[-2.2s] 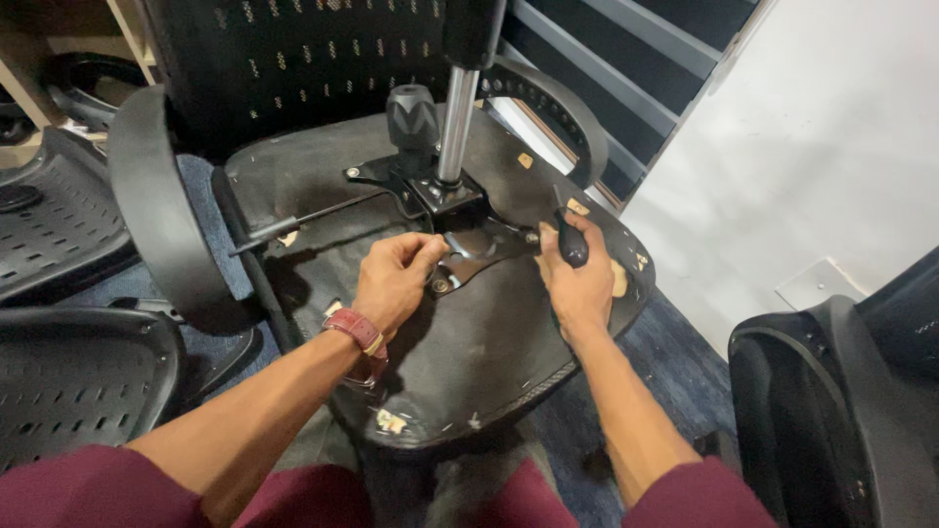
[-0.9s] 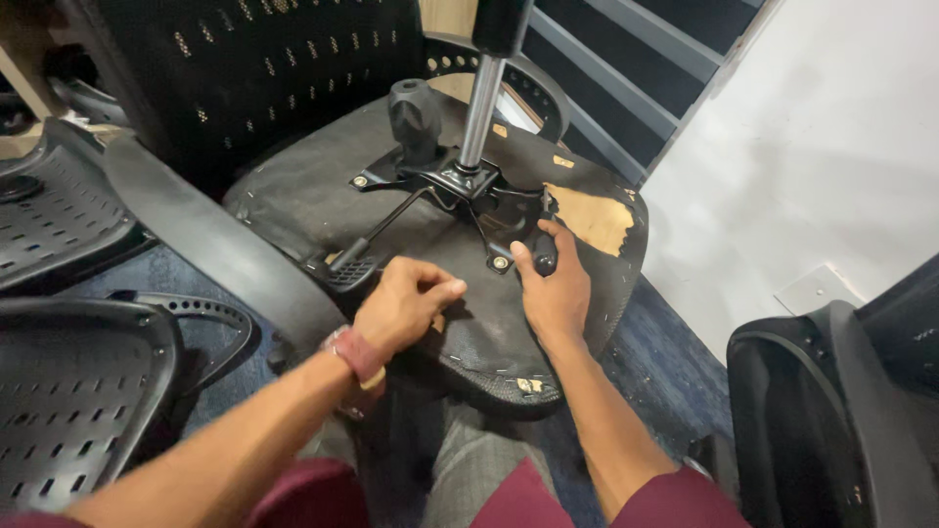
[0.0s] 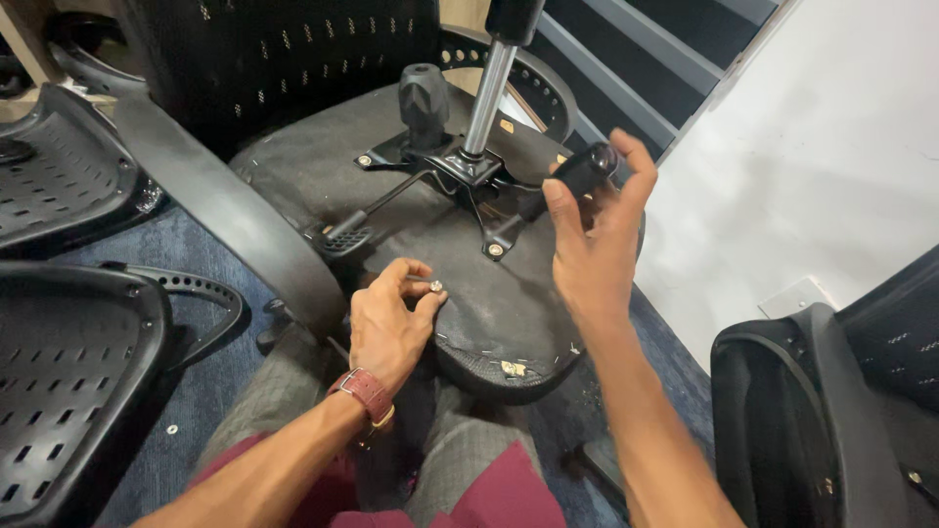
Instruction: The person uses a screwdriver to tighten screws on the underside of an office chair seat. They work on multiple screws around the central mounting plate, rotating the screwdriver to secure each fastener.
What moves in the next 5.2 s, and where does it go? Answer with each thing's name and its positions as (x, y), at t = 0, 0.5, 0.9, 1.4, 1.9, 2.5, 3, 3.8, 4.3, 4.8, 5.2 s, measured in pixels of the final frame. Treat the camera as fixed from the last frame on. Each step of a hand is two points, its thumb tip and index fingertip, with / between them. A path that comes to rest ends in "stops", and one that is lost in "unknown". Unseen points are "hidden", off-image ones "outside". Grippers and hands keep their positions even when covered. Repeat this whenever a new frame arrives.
black-handled screwdriver: (555, 192) (523, 214) (502, 208) (490, 208) (465, 206) (453, 205) (449, 200) (453, 186) (452, 187) (436, 208) (439, 212)
small silver screw: (436, 286) (437, 288) (432, 291) (422, 291) (424, 294) (420, 292) (415, 296) (412, 296) stops
left hand: (439, 290)/(423, 272) (437, 294)/(416, 268) (435, 295)/(410, 264) (423, 295)/(399, 266) (427, 298)/(403, 263) (422, 296)/(395, 258) (416, 300)/(385, 252) (413, 299)/(390, 275) (409, 303)/(381, 268) (412, 302)/(367, 253) (414, 304)/(368, 250)
right hand: (550, 183)/(616, 136) (529, 191)/(583, 124) (511, 190)/(556, 112) (496, 193)/(538, 111) (451, 187)/(474, 105) (450, 176)/(481, 122) (441, 176)/(454, 104) (443, 163)/(477, 81) (460, 155)/(477, 73) (422, 209)/(434, 122) (421, 180)/(436, 111)

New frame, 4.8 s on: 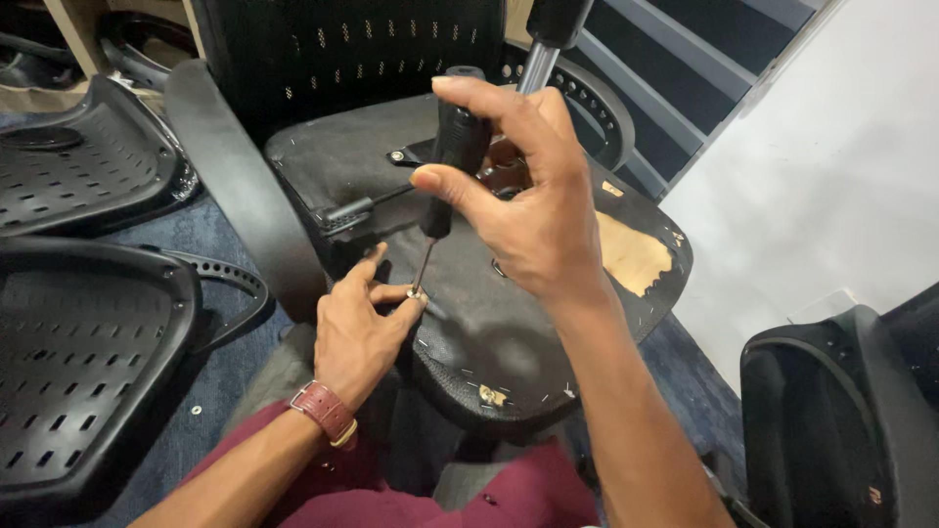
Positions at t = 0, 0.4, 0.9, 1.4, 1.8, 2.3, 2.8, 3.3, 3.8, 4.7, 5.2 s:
black-handled screwdriver: (445, 191) (446, 195) (439, 195) (436, 194) (431, 197) (413, 211) (431, 207) (429, 205) (435, 204) (450, 203) (447, 205)
left hand: (419, 295)/(378, 243) (422, 297)/(379, 240) (423, 298)/(381, 245) (422, 299)/(378, 246) (424, 298)/(378, 241) (424, 299)/(380, 239) (428, 302)/(384, 242) (424, 301)/(387, 246) (428, 297)/(409, 252) (437, 245)/(443, 241) (437, 261)/(427, 249)
right hand: (430, 191)/(446, 99) (430, 159)/(448, 87) (434, 158)/(442, 72) (441, 144)/(443, 67) (434, 161)/(432, 79) (383, 193)/(378, 114) (413, 154)/(415, 103) (439, 154)/(424, 81) (433, 165)/(427, 93) (451, 165)/(466, 107) (443, 159)/(446, 98)

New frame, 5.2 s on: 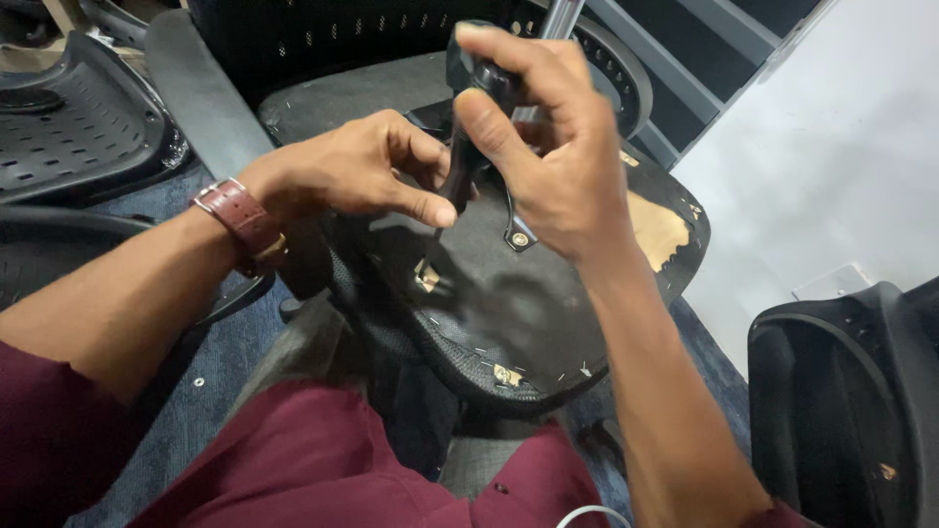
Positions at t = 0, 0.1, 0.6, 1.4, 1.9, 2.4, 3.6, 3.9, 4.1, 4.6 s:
black-handled screwdriver: (462, 164) (456, 164) (447, 162) (446, 158) (455, 164) (463, 166) (444, 158) stops
left hand: (450, 225)/(438, 214) (447, 224)/(445, 215) (441, 230)/(451, 223) (438, 244)/(444, 232) (431, 244)/(444, 232) (438, 250)/(446, 243) (425, 248)/(449, 235) (423, 251)/(455, 233) (425, 253)/(459, 237) (425, 256)/(451, 246)
right hand: (460, 110)/(464, 40) (464, 108)/(464, 36) (421, 143)/(400, 51) (422, 93)/(413, 12) (431, 111)/(427, 15) (415, 108)/(431, 30) (393, 117)/(404, 35) (387, 145)/(419, 64) (366, 132)/(401, 46) (382, 135)/(416, 60)

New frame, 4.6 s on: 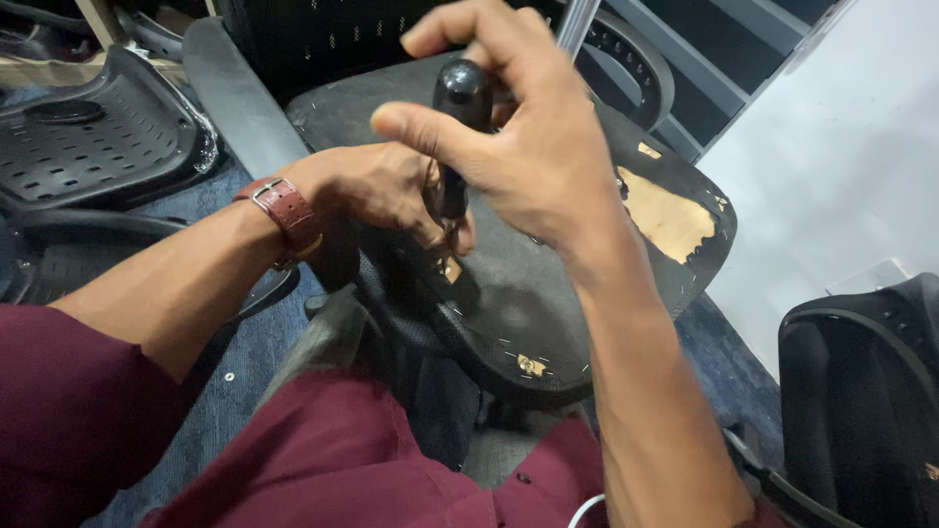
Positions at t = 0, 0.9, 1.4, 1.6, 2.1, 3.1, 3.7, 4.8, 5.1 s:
black-handled screwdriver: (456, 158) (462, 152) (482, 156) (467, 161) (470, 155) (458, 164) (469, 162) (512, 173) (525, 174)
small silver screw: (445, 264) (442, 262) (444, 264) (442, 265) (441, 265) (462, 256) (460, 261) (481, 263) (491, 260)
left hand: (438, 254)/(464, 243) (438, 247)/(435, 239) (449, 251)/(442, 238) (449, 257)/(461, 248) (451, 260)/(462, 243) (438, 253)/(433, 224) (448, 254)/(461, 236) (490, 255)/(495, 246) (510, 255)/(509, 245)
right hand: (395, 133)/(428, 58) (436, 96)/(484, 50) (441, 95)/(505, 56) (479, 78)/(468, 61) (449, 119)/(477, 49) (466, 143)/(467, 65) (484, 101)/(480, 62) (529, 110)/(534, 66) (545, 110)/(551, 70)

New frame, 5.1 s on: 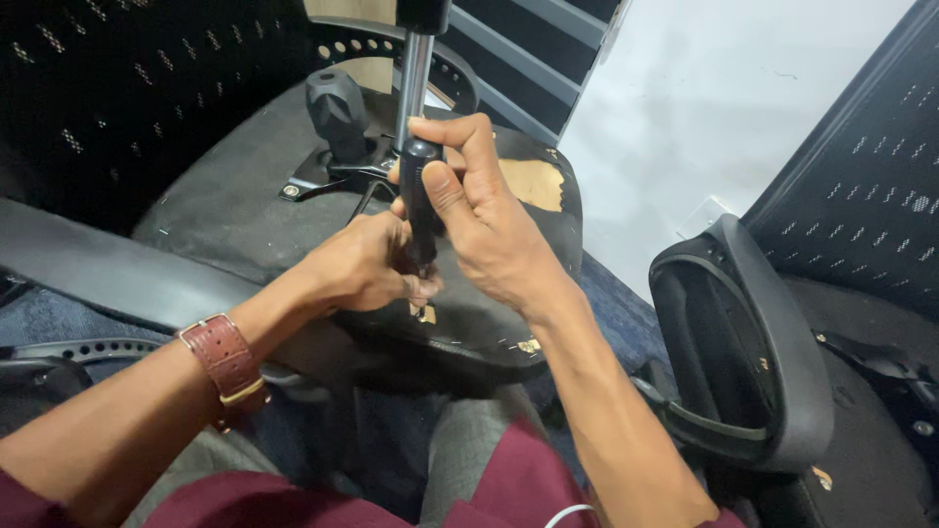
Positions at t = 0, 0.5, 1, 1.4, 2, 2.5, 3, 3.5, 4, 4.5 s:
black-handled screwdriver: (421, 220) (430, 211) (426, 215) (438, 208) (452, 205) (453, 207) (469, 210) (460, 205) (460, 212) (472, 211)
small silver screw: (421, 311) (420, 306) (422, 308) (439, 305) stops
left hand: (429, 290)/(425, 282) (432, 288)/(434, 279) (453, 275)/(457, 239) (444, 265)/(453, 225) (441, 256)/(467, 238) (444, 268)/(467, 234) (449, 272)/(471, 255) (452, 272)/(478, 250) (447, 282)/(468, 267) (449, 280)/(469, 270)
right hand: (425, 171)/(416, 131) (431, 173)/(429, 124) (406, 158)/(421, 136) (436, 155)/(430, 114) (452, 169)/(445, 117) (431, 174)/(436, 110) (458, 175)/(468, 123) (448, 173)/(433, 102) (449, 194)/(426, 114) (450, 172)/(429, 113)

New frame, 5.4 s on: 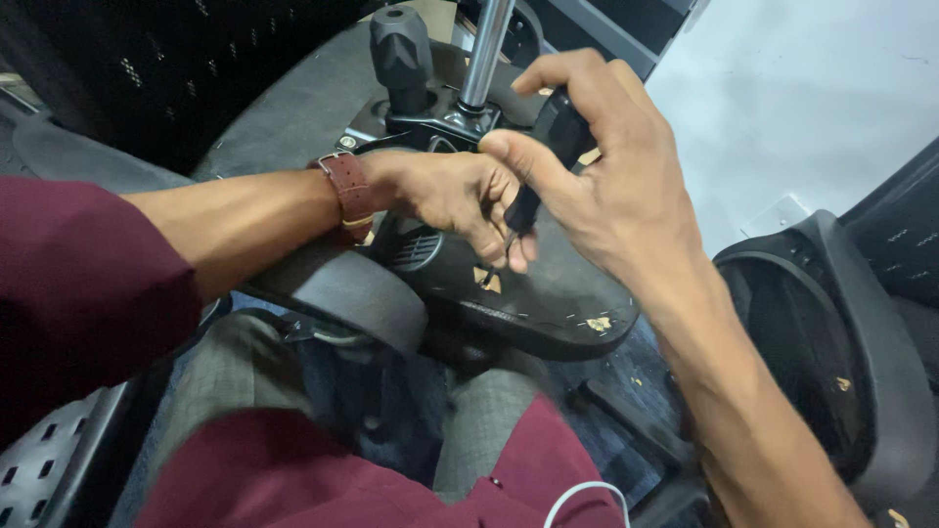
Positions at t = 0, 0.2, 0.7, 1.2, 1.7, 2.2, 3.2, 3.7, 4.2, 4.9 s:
left hand: (495, 267)/(525, 256) (491, 266)/(518, 260) (490, 269)/(523, 262) (487, 271)/(518, 267) (493, 270)/(509, 266) (486, 271)/(516, 269) (479, 271)/(491, 271) (479, 272)/(481, 275) stops
right hand: (500, 140)/(527, 81) (517, 181)/(506, 109) (514, 172)/(532, 111) (511, 164)/(539, 97) (500, 132)/(532, 106) (504, 151)/(517, 84) (485, 165)/(511, 81) (503, 139)/(528, 85) (491, 151)/(531, 73) (511, 150)/(523, 75)

